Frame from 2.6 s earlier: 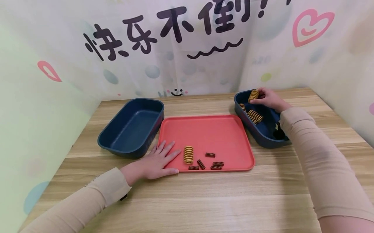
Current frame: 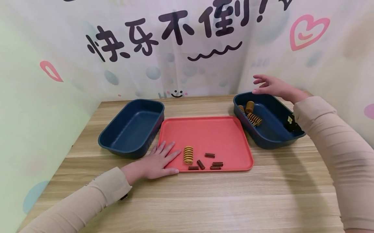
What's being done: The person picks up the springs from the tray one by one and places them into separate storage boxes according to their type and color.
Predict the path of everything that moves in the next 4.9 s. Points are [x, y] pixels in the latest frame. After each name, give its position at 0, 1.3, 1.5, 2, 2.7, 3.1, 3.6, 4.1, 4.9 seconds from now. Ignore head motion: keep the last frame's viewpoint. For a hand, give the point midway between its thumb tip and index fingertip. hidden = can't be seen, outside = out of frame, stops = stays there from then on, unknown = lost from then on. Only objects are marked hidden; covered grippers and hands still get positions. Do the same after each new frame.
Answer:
right hand: [251, 84] [219, 103] [213, 109] [201, 124] [192, 139] [189, 147] [187, 153] stops

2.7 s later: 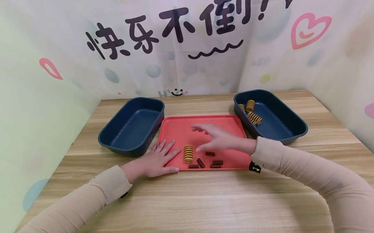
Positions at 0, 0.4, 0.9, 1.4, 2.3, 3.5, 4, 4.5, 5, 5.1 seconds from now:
large yellow spring: [188, 153] [188, 153] [188, 153] [188, 153] [189, 153] [196, 139] [200, 132] [205, 127] [212, 120] [215, 117]
right hand: [192, 138] [189, 145] [187, 152] [186, 154] [187, 155] [194, 139] [198, 133] [204, 127] [211, 120] [214, 118]

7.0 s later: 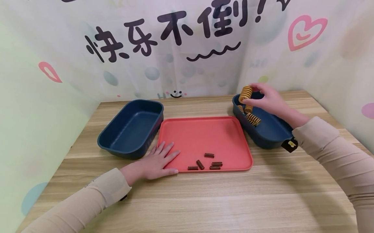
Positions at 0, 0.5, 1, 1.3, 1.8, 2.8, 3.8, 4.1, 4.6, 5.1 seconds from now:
large yellow spring: [245, 95] [250, 90] [252, 88] [254, 87] [260, 86] [261, 94] [257, 106] stops
right hand: [243, 94] [248, 90] [249, 88] [252, 87] [257, 87] [258, 95] [255, 108] [255, 110] [255, 111] [257, 108]

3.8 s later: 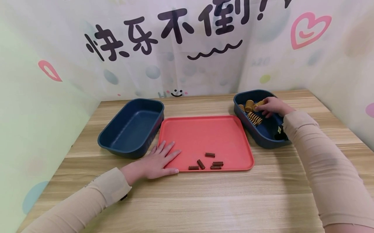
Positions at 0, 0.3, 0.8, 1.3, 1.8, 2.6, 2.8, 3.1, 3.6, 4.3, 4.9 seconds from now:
small brown spring: [193, 168] [193, 168] [193, 168] [193, 168] [193, 168] [193, 168] [193, 168] [193, 168] [194, 167] [194, 165] [171, 131]
right hand: [257, 107] [256, 110] [257, 110] [259, 108] [257, 93] [244, 146] [243, 155] [242, 168] [244, 172] [244, 172] unknown

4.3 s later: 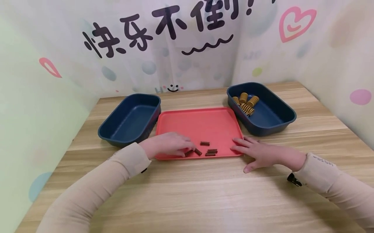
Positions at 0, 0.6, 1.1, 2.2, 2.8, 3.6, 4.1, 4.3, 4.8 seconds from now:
small brown spring: [189, 153] [166, 121] [148, 101] [143, 99] [140, 115] [141, 119] stops
left hand: [189, 154] [167, 123] [148, 103] [144, 101] [141, 115] [141, 122] [143, 104] [154, 103] [177, 128]

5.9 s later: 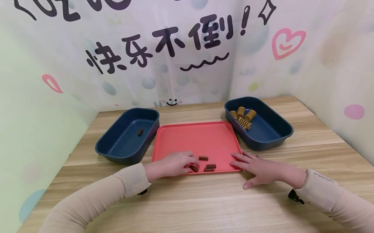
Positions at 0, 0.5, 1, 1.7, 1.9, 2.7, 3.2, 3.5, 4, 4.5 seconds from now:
small brown spring: [193, 168] [192, 167] [191, 165] [186, 160] [183, 157] [169, 134] [158, 117] [151, 113] [143, 109] [139, 111]
left hand: [195, 169] [195, 168] [193, 168] [190, 162] [187, 160] [172, 136] [160, 120] [154, 114] [146, 110] [141, 113]

